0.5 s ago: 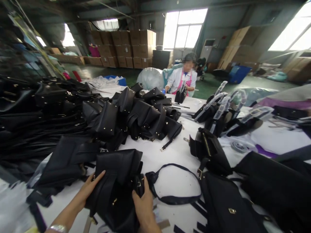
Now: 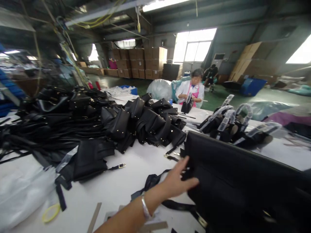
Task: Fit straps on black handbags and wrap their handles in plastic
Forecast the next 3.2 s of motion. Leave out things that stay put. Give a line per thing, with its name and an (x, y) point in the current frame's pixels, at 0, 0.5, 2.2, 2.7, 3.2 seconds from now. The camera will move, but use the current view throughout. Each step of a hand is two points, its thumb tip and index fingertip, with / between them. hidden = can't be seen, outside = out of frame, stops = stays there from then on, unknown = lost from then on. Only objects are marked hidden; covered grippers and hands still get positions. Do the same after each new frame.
black handbag: (243, 188) (286, 203) stops
black handbag: (151, 124) (151, 124) outside (228, 166) (228, 166)
left hand: (195, 180)/(186, 158) (137, 142)/(133, 135) (283, 209)/(279, 175) (171, 148)/(169, 139) (153, 138)/(145, 130)

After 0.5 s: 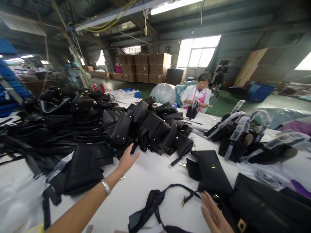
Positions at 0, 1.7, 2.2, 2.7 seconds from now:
black handbag: (153, 129) outside (243, 182) (243, 182)
left hand: (139, 152)/(134, 143) outside (178, 159)/(176, 149) (156, 146)/(148, 136)

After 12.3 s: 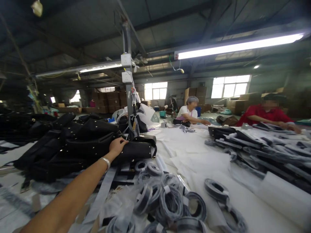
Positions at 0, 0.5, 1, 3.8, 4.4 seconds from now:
black handbag with gold studs: (135, 150) (161, 126) hidden hidden outside
left hand: (127, 140)/(125, 140) (123, 96)/(122, 101) unknown

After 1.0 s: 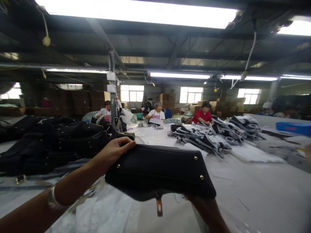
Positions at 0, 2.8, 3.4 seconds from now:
black handbag with gold studs: (159, 172) hidden (158, 193)

